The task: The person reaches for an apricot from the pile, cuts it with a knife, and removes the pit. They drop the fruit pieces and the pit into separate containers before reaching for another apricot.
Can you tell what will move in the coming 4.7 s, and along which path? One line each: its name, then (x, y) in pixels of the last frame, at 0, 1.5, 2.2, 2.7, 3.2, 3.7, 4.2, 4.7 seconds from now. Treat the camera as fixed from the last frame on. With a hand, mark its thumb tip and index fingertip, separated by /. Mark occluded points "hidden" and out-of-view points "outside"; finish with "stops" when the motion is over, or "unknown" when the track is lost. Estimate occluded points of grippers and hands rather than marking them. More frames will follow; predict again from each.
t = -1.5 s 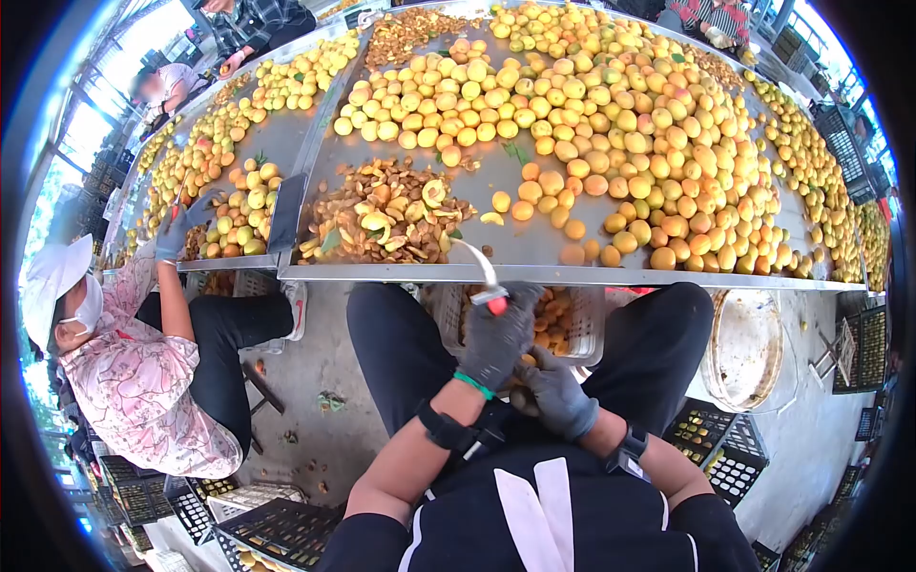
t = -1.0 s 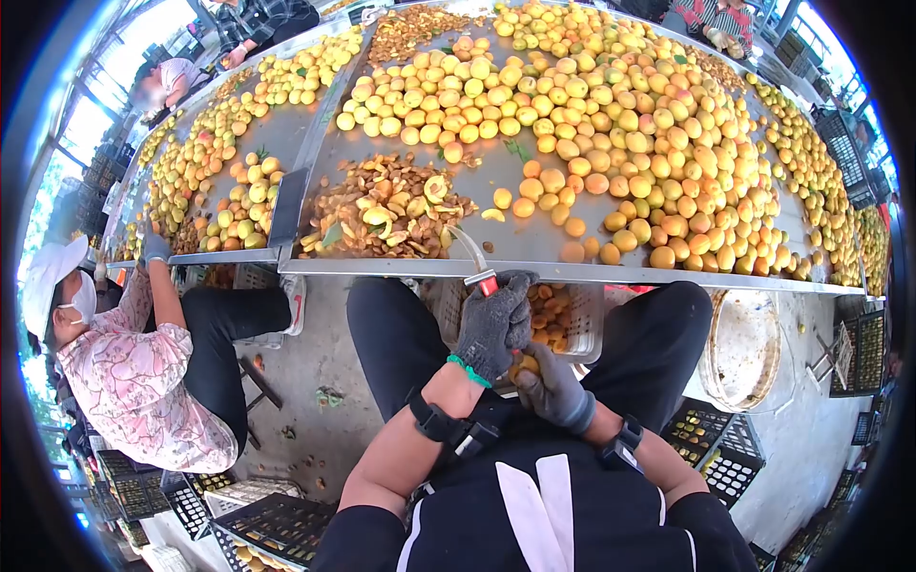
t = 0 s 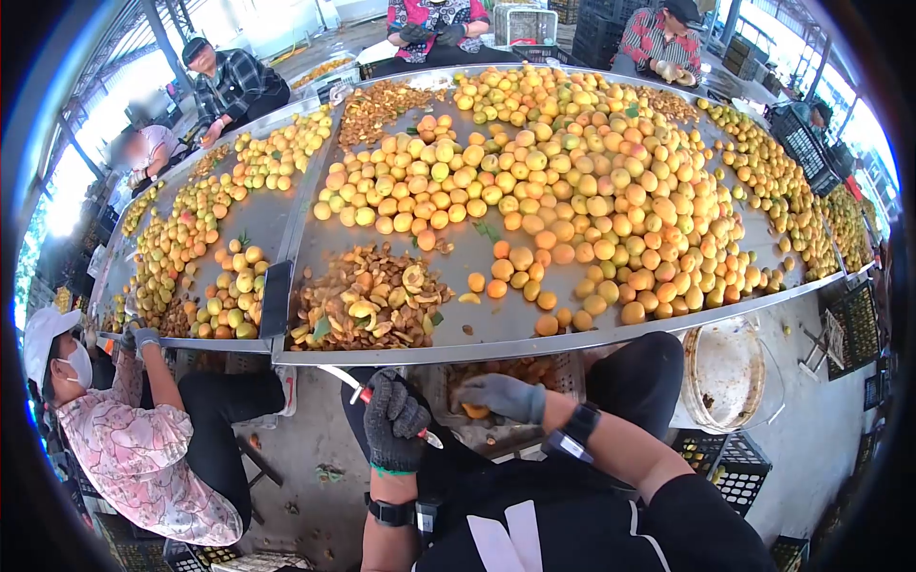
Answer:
red-handled curved knife: (364, 393) (499, 402) (508, 405) (521, 416) (518, 423) (517, 410) (522, 402) (521, 390)
orange apricot: (521, 257) (541, 384) (555, 386) (557, 393) (565, 391) (558, 387) (559, 381) (549, 376)
left hand: (379, 381)/(390, 377) (507, 412)/(510, 408) (512, 419)/(493, 399) (539, 433)/(520, 406) (524, 433)/(510, 412) (515, 417)/(505, 407) (525, 412)/(511, 392) (523, 400)/(510, 380)
right hand: (461, 400)/(453, 395) (539, 371)/(518, 365) (555, 398)/(547, 367) (561, 385)/(553, 376) (567, 402)/(563, 370) (544, 404)/(541, 367) (542, 398)/(538, 368) (554, 377)/(533, 360)

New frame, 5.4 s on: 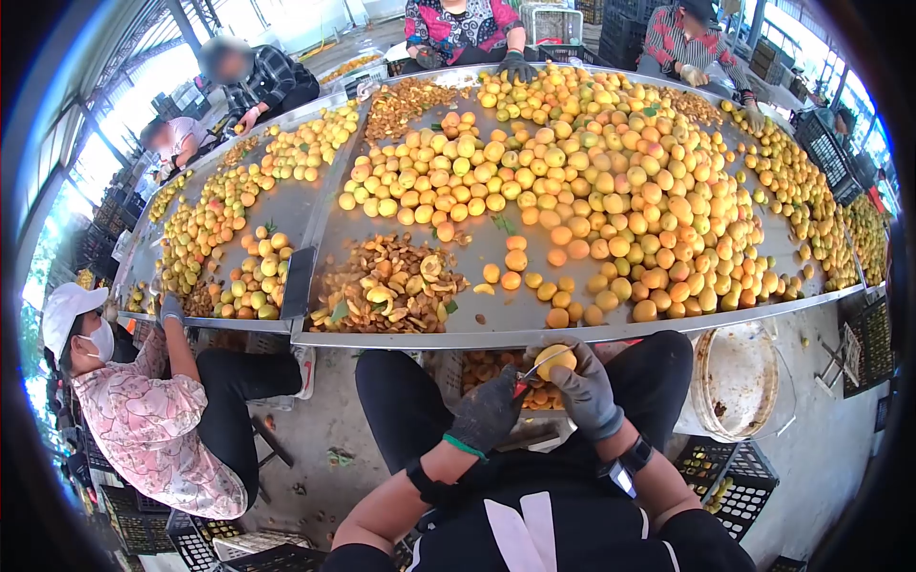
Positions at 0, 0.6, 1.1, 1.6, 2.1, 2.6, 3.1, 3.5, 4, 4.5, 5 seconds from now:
orange apricot: (555, 362) (543, 363) (541, 370) (537, 367) (547, 371) (547, 370) (541, 377) (544, 376) (540, 389) (538, 388) (544, 394)
left hand: (526, 391)/(508, 366) (520, 387)/(505, 366) (504, 394)/(500, 373) (510, 391)/(503, 374) (517, 395)/(516, 375) (510, 391)/(507, 378) (513, 399)/(511, 381) (511, 401)/(512, 354) (526, 411)/(529, 364) (513, 405)/(528, 362) (526, 407)/(539, 371)
right hand: (561, 369)/(546, 342) (558, 362)/(534, 344) (538, 376)/(534, 356) (550, 360)/(529, 348) (549, 366)/(535, 355) (546, 366)/(533, 361) (543, 376)/(530, 364) (543, 374)/(532, 369) (539, 389)/(530, 384) (535, 387)/(524, 387) (544, 401)/(533, 390)

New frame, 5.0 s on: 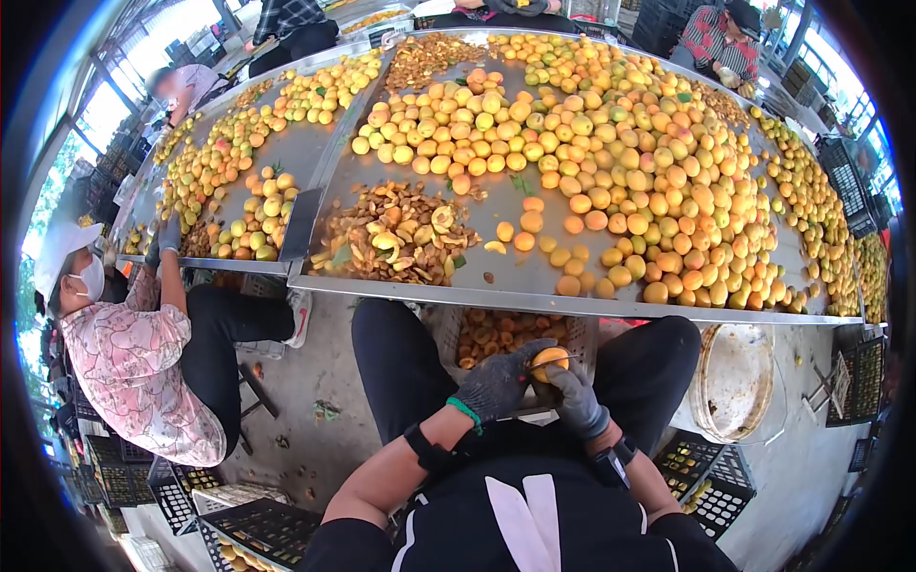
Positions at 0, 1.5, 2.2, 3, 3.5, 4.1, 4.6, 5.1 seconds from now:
red-handled curved knife: hidden (504, 348) (513, 365) (523, 364) (529, 364) (532, 367) (514, 354) (502, 340)
orange apricot: (550, 363) (549, 360) (577, 345) (566, 368) (562, 354) (548, 356) (549, 362) (524, 382)
left hand: (529, 375)/(547, 338) (526, 359)/(521, 340) (535, 375)/(531, 337) (528, 387)/(531, 358) (523, 373)/(520, 347) (525, 379)/(522, 347) (537, 380)/(530, 337) (523, 359)/(528, 337)
right hand: (549, 370)/(538, 358) (547, 369)/(540, 341) (591, 349)/(569, 323) (553, 384)/(561, 341) (569, 354)/(552, 337) (546, 360)/(544, 338) (541, 374)/(560, 335) (519, 401)/(530, 350)

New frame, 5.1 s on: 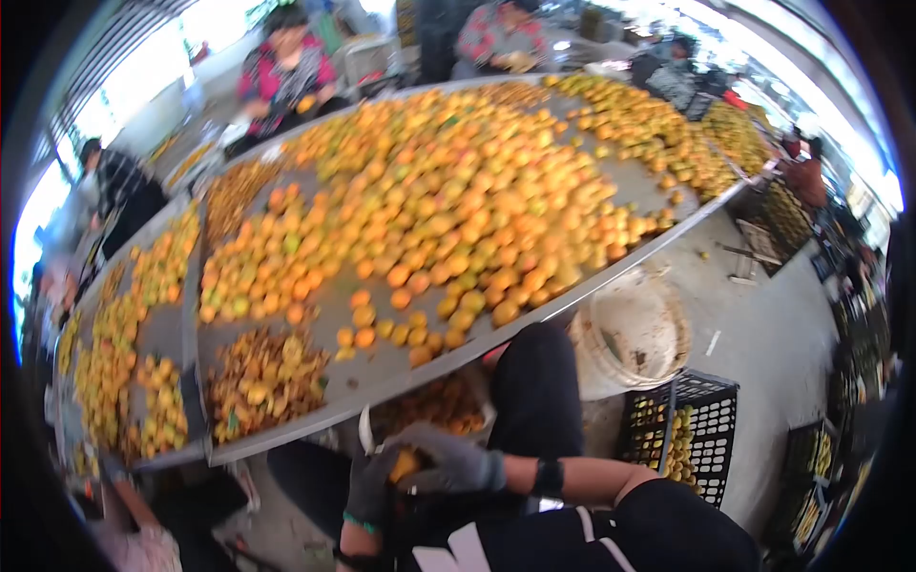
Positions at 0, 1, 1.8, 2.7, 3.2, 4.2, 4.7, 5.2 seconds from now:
red-handled curved knife: (368, 440) (347, 433) (381, 442) (343, 435) (345, 428) (340, 438) (329, 429) (332, 433)
orange apricot: (404, 465) (386, 428) (431, 458) (422, 478) (419, 476) (419, 460) (421, 454) (429, 451)
left hand: (392, 448)/(391, 425) (349, 428)/(362, 423) (399, 442)/(402, 426) (353, 419)/(355, 396) (358, 413)/(366, 394) (345, 419)/(350, 399) (324, 408)/(334, 399) (331, 412)/(341, 410)
right hand: (406, 483)/(390, 439) (409, 407)/(400, 397) (423, 465)/(404, 437) (401, 467)/(393, 471) (403, 462)/(389, 468) (415, 458)/(400, 450) (422, 436)/(402, 433) (429, 455)/(416, 435)

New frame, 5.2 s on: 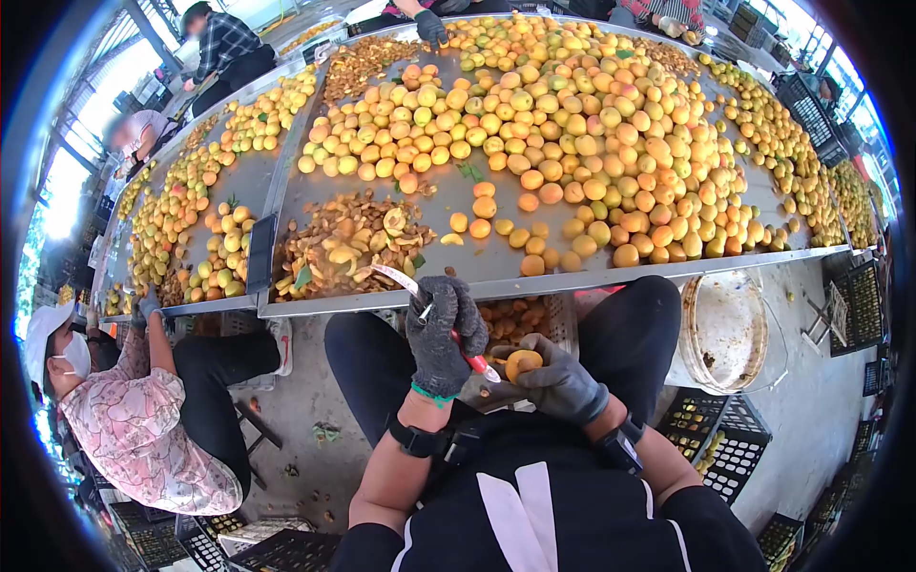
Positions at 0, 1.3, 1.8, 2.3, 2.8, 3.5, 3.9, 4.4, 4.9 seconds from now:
red-handled curved knife: (437, 313) (424, 315) (422, 314) (366, 345) (387, 348) (426, 343) (458, 330) (498, 340) (504, 355)
orange apricot: (524, 368) (503, 384) (498, 371) (446, 297) hidden hidden hidden hidden hidden
orange apricot: (484, 207) (484, 207) (484, 207) (484, 207) (484, 207) (501, 211) (504, 315) (541, 322) (549, 344)
left hand: (446, 289)/(456, 291) (432, 295)/(446, 300) (407, 281)/(428, 281) (345, 316)/(361, 317) (369, 320)/(382, 320) (437, 322)/(444, 326) (473, 327)/(472, 332) (507, 357)/(508, 347) (500, 370)/(490, 346)
right hand: (523, 371)/(515, 345) (497, 391)/(488, 365) (500, 373)/(488, 343) (445, 254)/(429, 290) (488, 329)/(491, 318) (503, 220)/(504, 201) (507, 307)/(498, 289) (553, 302)/(525, 303) (548, 351)/(535, 333)

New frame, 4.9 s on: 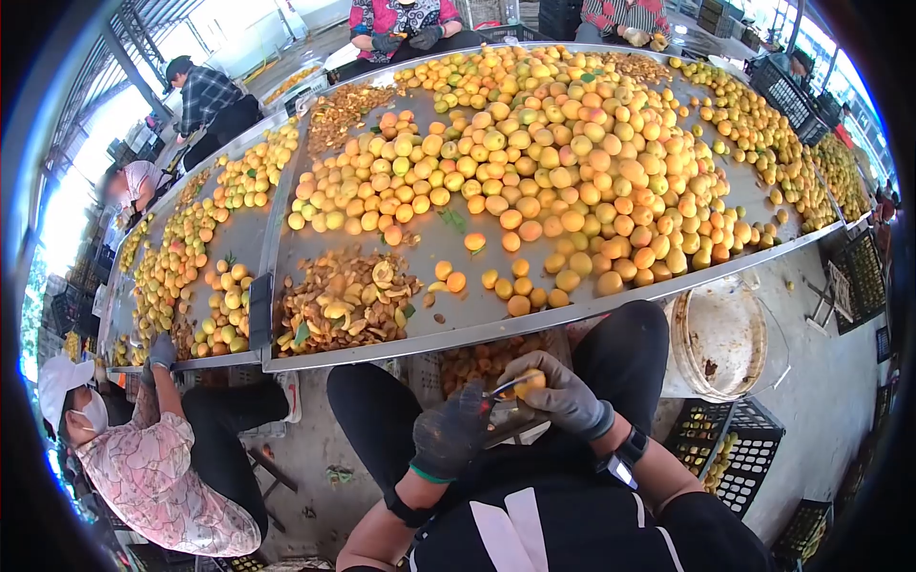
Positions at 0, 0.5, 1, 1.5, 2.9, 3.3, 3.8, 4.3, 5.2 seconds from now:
red-handled curved knife: (491, 396) (492, 395) (487, 411) (492, 407) (494, 416) (489, 429) (485, 435) (488, 433) (497, 398)
orange apricot: (530, 385) (526, 375) (529, 387) (530, 384) (538, 395) (535, 400) (528, 404) (527, 403) (510, 385)
left hand: (489, 410)/(477, 389) (495, 416)/(490, 400) (493, 421)/(482, 408) (492, 419)/(478, 406) (500, 423)/(493, 403) (495, 437)/(484, 421) (498, 444)/(484, 424) (491, 435)/(483, 421) (494, 415)/(485, 391)
right hand: (528, 391)/(516, 375) (522, 384)/(511, 363) (526, 401)/(514, 374) (516, 393)/(511, 376) (532, 414)/(526, 382) (533, 420)/(523, 391) (528, 424)/(516, 396) (518, 426)/(518, 393) (506, 409)/(489, 372)

